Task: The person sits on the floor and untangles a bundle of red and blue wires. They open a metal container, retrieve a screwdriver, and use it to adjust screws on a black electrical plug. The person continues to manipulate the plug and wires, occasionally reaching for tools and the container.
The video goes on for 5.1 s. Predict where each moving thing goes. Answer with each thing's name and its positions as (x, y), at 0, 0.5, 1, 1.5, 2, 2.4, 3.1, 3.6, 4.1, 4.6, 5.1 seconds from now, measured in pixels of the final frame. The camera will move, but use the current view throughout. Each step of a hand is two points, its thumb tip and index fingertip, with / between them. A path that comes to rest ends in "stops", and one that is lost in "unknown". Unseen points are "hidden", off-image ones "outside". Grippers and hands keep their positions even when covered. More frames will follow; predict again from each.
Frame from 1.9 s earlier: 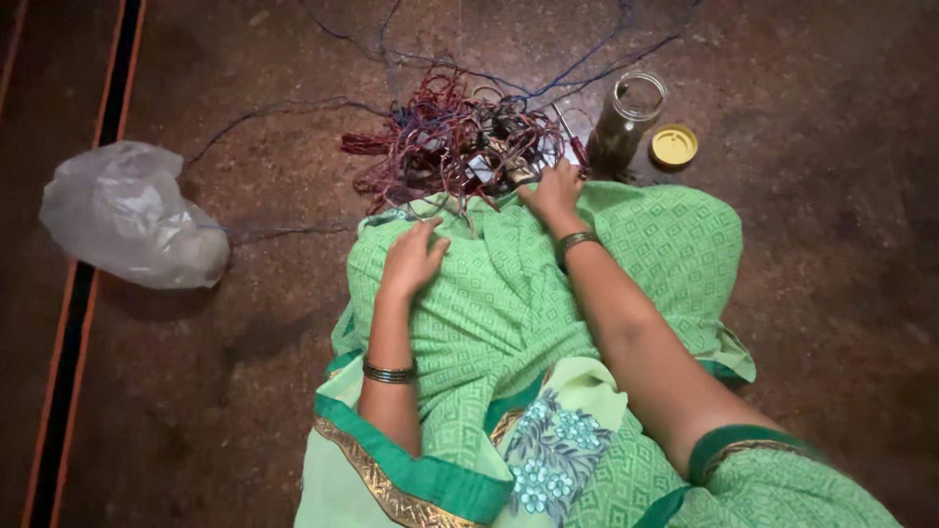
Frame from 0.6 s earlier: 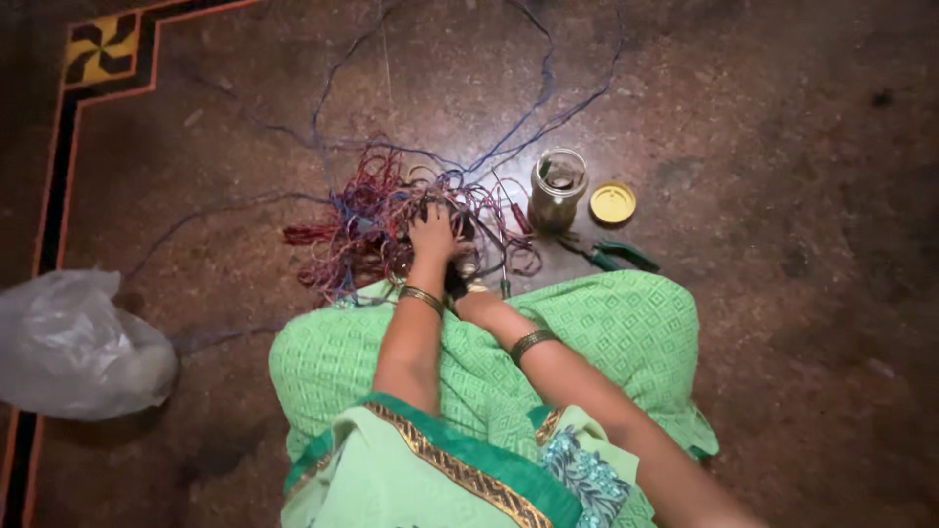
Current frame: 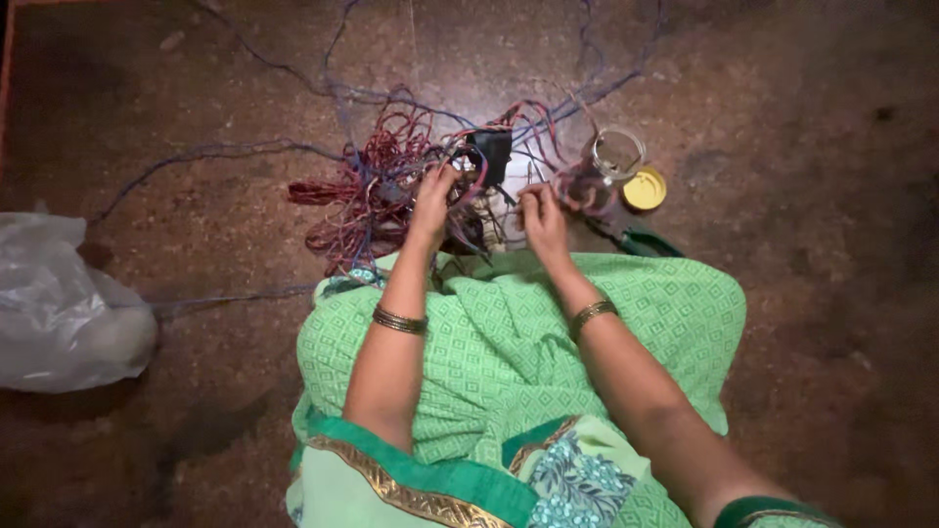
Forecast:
black two-pin power adapter: (489, 153) (530, 150) (561, 120) (536, 113) (405, 72) (255, 134) (244, 139) (398, 120) (442, 139) stops
tangled bundle of red and blue wires: (393, 188) (400, 195) (384, 174) (383, 154) stops
left hand: (452, 172)/(458, 167) (444, 164)/(457, 167) (428, 155)/(412, 128) (490, 157)/(493, 160) (412, 151)/(430, 129) (240, 145)/(288, 134) (230, 154)/(273, 141) (439, 138)/(452, 138) (454, 218)/(456, 208) (441, 218)/(446, 200) (457, 197)/(457, 169)
right hand: (522, 198)/(520, 195) (526, 166)/(533, 137) (565, 141)/(562, 114) (552, 137)/(539, 114) (469, 202)/(459, 183) (602, 152)/(595, 153) (671, 113)/(664, 127) (492, 179)/(486, 191) (507, 166)/(512, 145) (467, 239)/(466, 227) (472, 221)/(481, 214)

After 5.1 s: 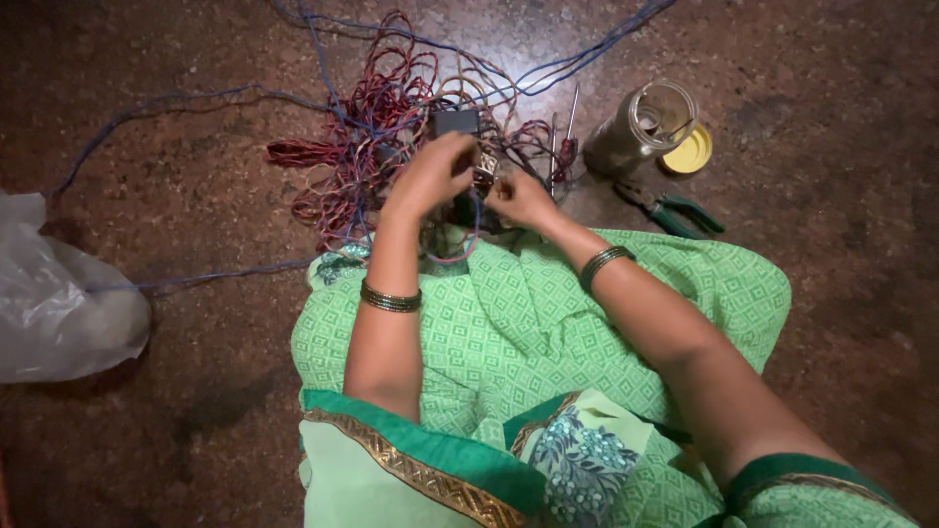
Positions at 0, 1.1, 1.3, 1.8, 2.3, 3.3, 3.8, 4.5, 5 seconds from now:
black charger with removable casing: (471, 207) (611, 88) (523, 143) (189, 121) (481, 164) (290, 145) (438, 148) (480, 131) (515, 137)
left hand: (469, 174)/(470, 142) (491, 140)/(489, 102) (524, 187)/(511, 104) (177, 165)/(144, 102) (477, 161)/(493, 107) (258, 128)/(267, 96) (418, 116)/(448, 109) (410, 130)/(459, 84) (474, 137)/(494, 115)
right hand: (485, 196)/(496, 188) (604, 118)/(605, 68) (547, 163)/(544, 114) (498, 220)/(501, 216) (714, 80)/(700, 85) (628, 87)/(610, 79) (761, 60)/(819, 20) (515, 173)/(521, 127) (535, 144)/(538, 123)

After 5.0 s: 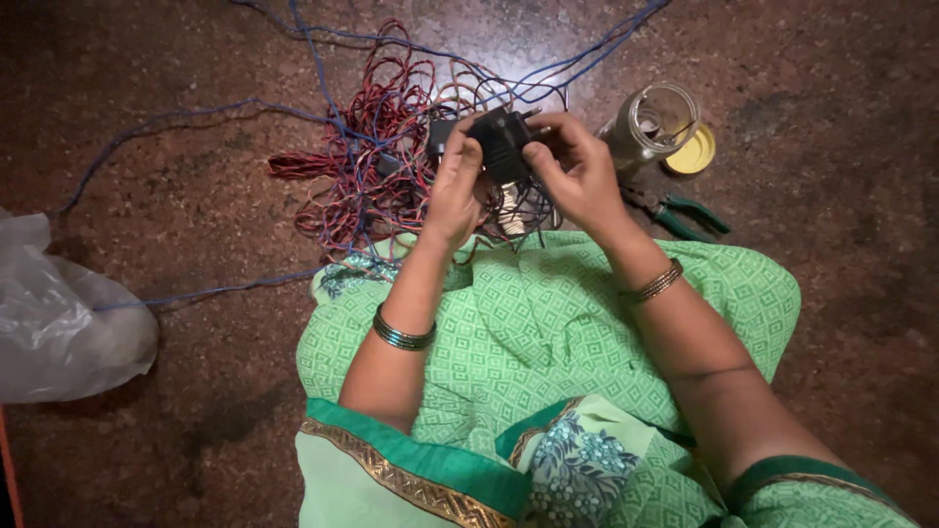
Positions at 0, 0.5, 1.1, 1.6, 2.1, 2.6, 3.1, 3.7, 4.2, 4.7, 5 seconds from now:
black charger with removable casing: (502, 145) (509, 151) (490, 158) (490, 159) (488, 154) (497, 161) (486, 159) (469, 159) (480, 165) (490, 165) (480, 185)
charger circuit board with black end cap: hidden hidden hidden hidden hidden hidden hidden (540, 127) (541, 135) (532, 148) (530, 143)
left hand: (467, 142)/(488, 117) (492, 152)/(498, 125) (484, 159)/(484, 135) (485, 160)/(486, 133) (483, 157)/(485, 130) (487, 159)/(491, 137) (482, 168)/(484, 132) (454, 162)/(462, 132) (441, 151)/(473, 129) (457, 152)/(480, 132) (450, 155)/(475, 143)
right hand: (529, 147)/(532, 124) (537, 143)/(536, 123) (511, 159)/(513, 140) (511, 160)/(514, 142) (512, 161)/(518, 139) (514, 159)/(519, 138) (509, 168)/(511, 143) (558, 132)/(557, 124) (570, 114)/(549, 120) (559, 126)/(541, 138) (559, 125)/(545, 130)

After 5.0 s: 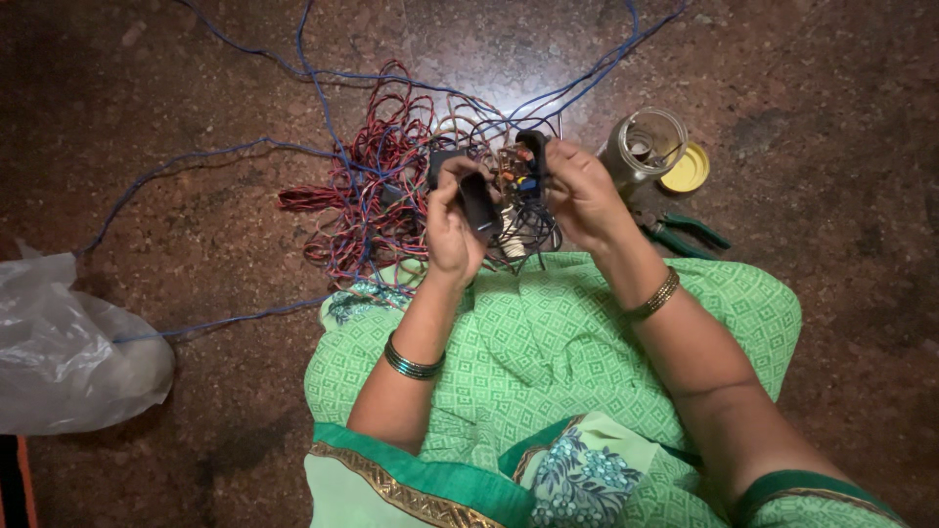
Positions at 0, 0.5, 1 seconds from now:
black charger with removable casing: (478, 207) (493, 228) (472, 224)
charger circuit board with black end cap: (524, 166) (512, 205) (485, 190)
left hand: (449, 180)/(472, 168) (496, 198)/(504, 159) (460, 192)/(472, 162)
right hand: (550, 147)/(537, 153) (526, 167)/(519, 159) (542, 163)/(543, 149)

